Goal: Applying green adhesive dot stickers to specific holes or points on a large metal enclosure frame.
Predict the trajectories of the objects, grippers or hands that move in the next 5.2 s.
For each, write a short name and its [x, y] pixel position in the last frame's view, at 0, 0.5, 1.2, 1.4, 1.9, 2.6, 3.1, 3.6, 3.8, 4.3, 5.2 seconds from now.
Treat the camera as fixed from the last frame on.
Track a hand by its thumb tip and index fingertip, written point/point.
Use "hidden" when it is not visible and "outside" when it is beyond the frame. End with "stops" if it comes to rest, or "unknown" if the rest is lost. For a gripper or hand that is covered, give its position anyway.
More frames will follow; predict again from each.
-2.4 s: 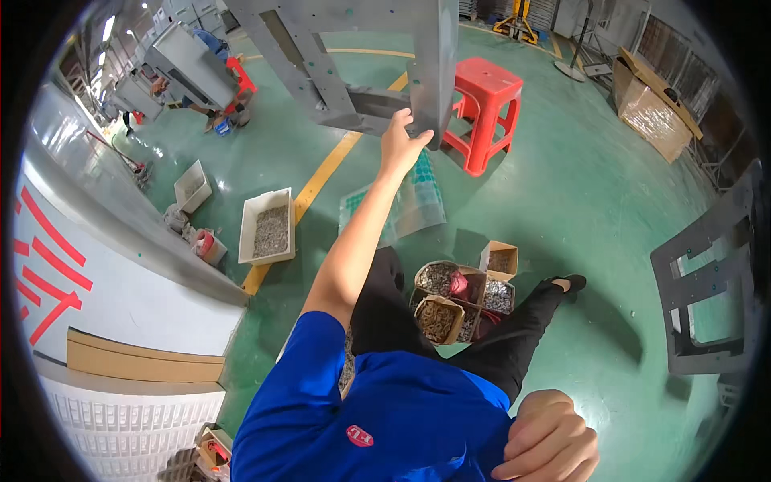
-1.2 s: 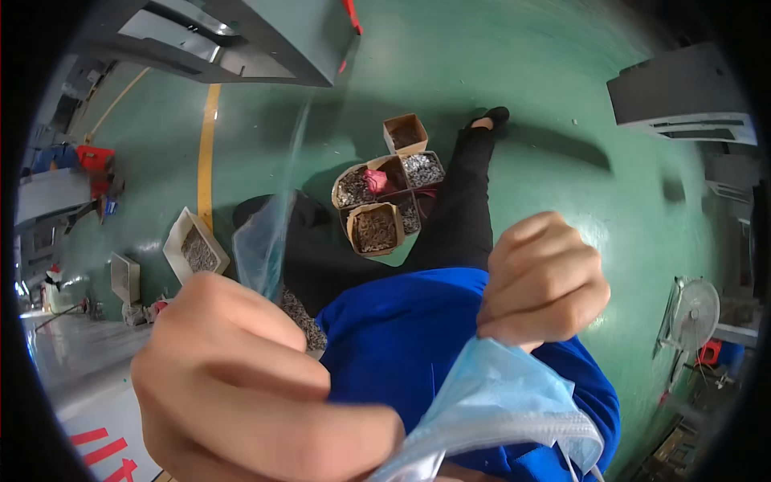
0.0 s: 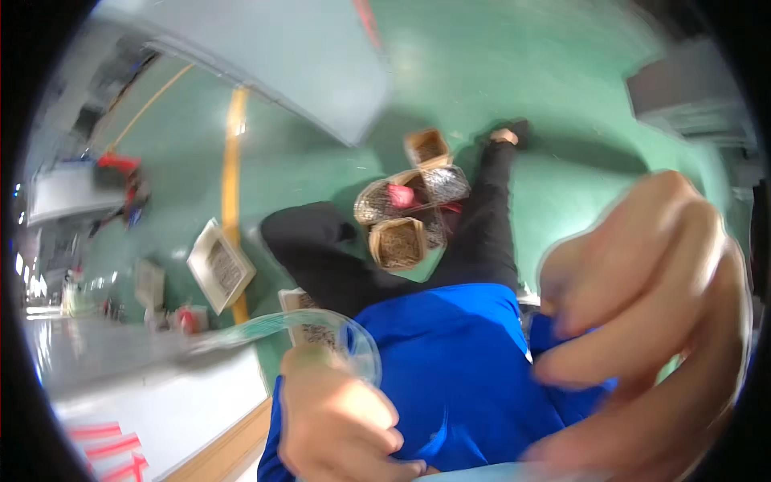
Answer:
gray metal enclosure frame: [265, 54] [269, 38] [200, 50] [187, 56] outside [256, 1] [241, 72] [246, 34] [271, 10] outside [512, 14]
sheets of green dot stickers: [316, 335] [380, 162] [295, 230] [299, 206] [317, 217] [298, 249] [286, 233] [283, 229] [292, 223] [355, 213] [333, 260]
left hand: outside [366, 74]/[271, 59] [224, 172]/[143, 175] [241, 137]/[151, 152] [296, 163]/[278, 146] [251, 197]/[256, 178] [249, 195]/[257, 179] [252, 188]/[257, 176] [268, 178]/[275, 162] [320, 170]/[331, 150] [296, 188]/[294, 170]
right hand: [587, 437]/[588, 441] outside/[608, 462] [596, 416]/[580, 409] [402, 209]/[375, 170] [339, 191]/[316, 141] [342, 214]/[323, 176] [345, 204]/[343, 193] [348, 212]/[352, 207] [361, 203]/[365, 199] [406, 190]/[404, 181] [558, 138]/[552, 129]

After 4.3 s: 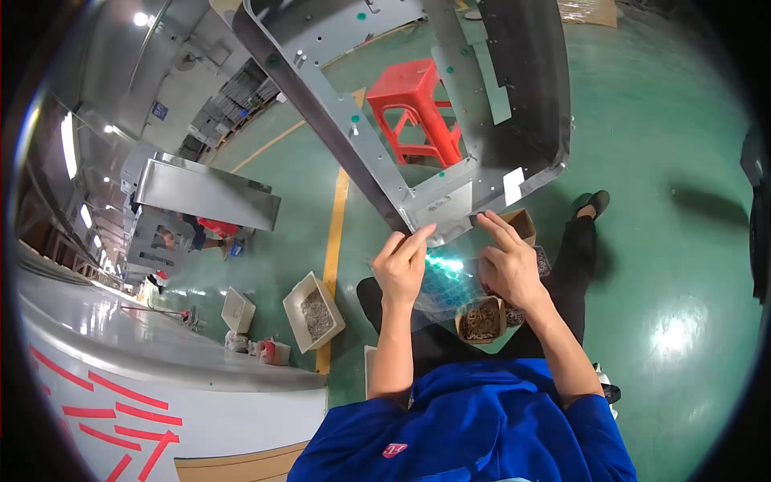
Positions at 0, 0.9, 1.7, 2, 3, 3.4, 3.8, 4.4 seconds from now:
gray metal enclosure frame: [416, 102] [565, 99] [629, 150] stops
gray metal enclosure frame: [207, 193] [207, 193] [236, 186] [244, 172] [242, 197] [256, 223] [219, 256] [235, 218]
sheets of green dot stickers: [443, 280] [419, 314] [321, 236] [322, 254] [349, 229] [300, 328] [294, 360] [298, 344]
left hand: [420, 241]/[429, 227] [398, 253]/[399, 239] [287, 222]/[268, 218] [308, 201]/[293, 191] [326, 192]/[305, 173] [296, 285]/[290, 245] [267, 322]/[263, 303] [279, 302]/[240, 288]
right hand: [489, 265]/[488, 257] [631, 214]/[627, 204] [675, 219]/[666, 211] [621, 226]/[612, 227] [511, 246]/[508, 253] [412, 225]/[410, 226] [335, 282]/[324, 252] [319, 327]/[296, 293]

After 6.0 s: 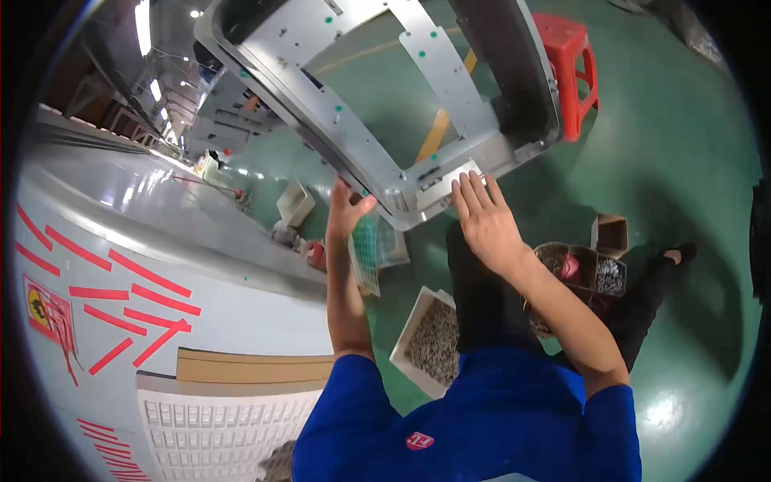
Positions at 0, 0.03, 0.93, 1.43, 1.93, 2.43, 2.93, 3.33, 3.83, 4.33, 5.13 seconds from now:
gray metal enclosure frame: [385, 96] [381, 92] [390, 69] [383, 75] [397, 91] [487, 123] [504, 116] [575, 60] [647, 66] [683, 139] [683, 139]
sheets of green dot stickers: [373, 251] [373, 249] [407, 278] [440, 305] [408, 307] [450, 306] [470, 303] [453, 314] [487, 305] [490, 293] [445, 359]
left hand: [374, 196]/[355, 162] [376, 196]/[355, 160] [408, 215]/[366, 167] [431, 240]/[359, 193] [416, 247]/[366, 192] [458, 245]/[423, 190] [531, 239]/[436, 166] [512, 247]/[494, 225] [482, 263]/[471, 258] [483, 249]/[469, 244] [481, 330]/[476, 325]
right hand: [469, 219]/[460, 183] [470, 219]/[461, 182] [501, 233]/[492, 193] [509, 235]/[505, 201] [513, 252]/[507, 219] [545, 259]/[547, 225] [585, 234]/[584, 200] [620, 221]/[630, 190] [640, 251]/[654, 228] [631, 323]/[638, 316] [628, 357]/[631, 358]

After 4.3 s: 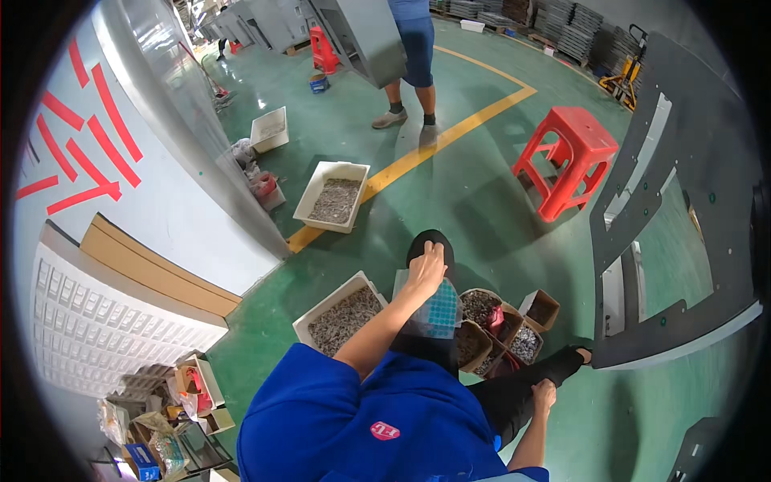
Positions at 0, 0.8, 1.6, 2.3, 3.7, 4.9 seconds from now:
gray metal enclosure frame: [675, 217] [675, 217] [675, 217] [675, 217] [705, 325] [697, 346]
gray metal enclosure frame: [359, 39] [359, 39] [359, 39] [359, 39] [359, 39] [434, 69]
sheets of green dot stickers: [434, 307] [370, 349] [350, 349] [420, 336] [414, 318] [390, 88]
left hand: [446, 266]/[437, 255] [415, 336]/[411, 330] [396, 338]/[390, 331] [458, 313]/[447, 304] [463, 316]/[459, 317] [383, 48]/[382, 54]
right hand: [531, 390]/[539, 387] [521, 415]/[523, 418] [537, 411]/[539, 412] [615, 363]/[620, 364] [650, 370]/[657, 363] [563, 375]/[566, 375]

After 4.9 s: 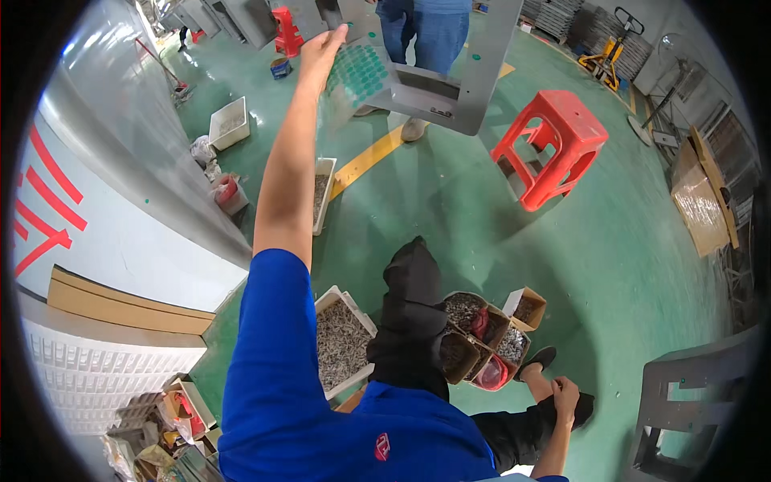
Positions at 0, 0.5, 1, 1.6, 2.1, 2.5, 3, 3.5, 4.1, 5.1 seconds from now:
gray metal enclosure frame: [416, 58] [436, 65] [490, 111] [604, 255] stops
sheets of green dot stickers: [355, 78] [391, 105] [433, 231] [554, 330] [538, 365] [554, 365] [547, 334] [553, 335] [538, 336] [539, 340]
left hand: [345, 29]/[345, 37] [378, 49]/[368, 48] [432, 130]/[441, 136] [558, 346]/[570, 260] [543, 330]/[547, 306] [546, 334]/[547, 297] [538, 347]/[543, 335] [540, 355]/[544, 341] [532, 354]/[534, 343] [528, 353]/[530, 343]
right hand: [554, 382]/[557, 381] [547, 381]/[550, 379] [523, 368]/[528, 357] [562, 337]/[554, 347] [594, 343]/[608, 331] [613, 345]/[614, 343] [588, 349]/[614, 345] [549, 361]/[565, 348] [541, 359]/[554, 352] [539, 358]/[550, 353]

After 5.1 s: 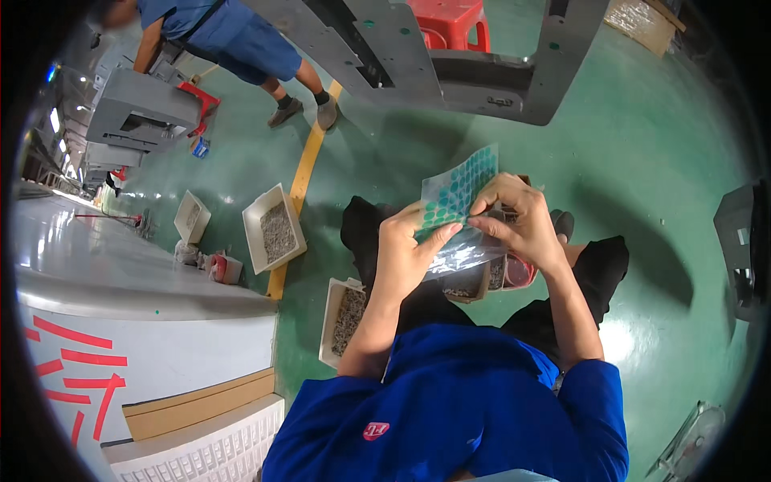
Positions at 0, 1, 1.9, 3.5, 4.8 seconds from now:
gray metal enclosure frame: [434, 58] [454, 30] [411, 9] [471, 95] [636, 101]
sheets of green dot stickers: [460, 207] [450, 183] [454, 294] [492, 278] [595, 254]
green dot sticker: [467, 221] [561, 120] hidden hidden hidden
left hand: [457, 226]/[455, 216] [456, 143]/[443, 99] [450, 267]/[434, 215] [491, 254]/[480, 183] [592, 245]/[588, 235]
right hand: [472, 224]/[482, 213] [561, 123]/[577, 125] unknown

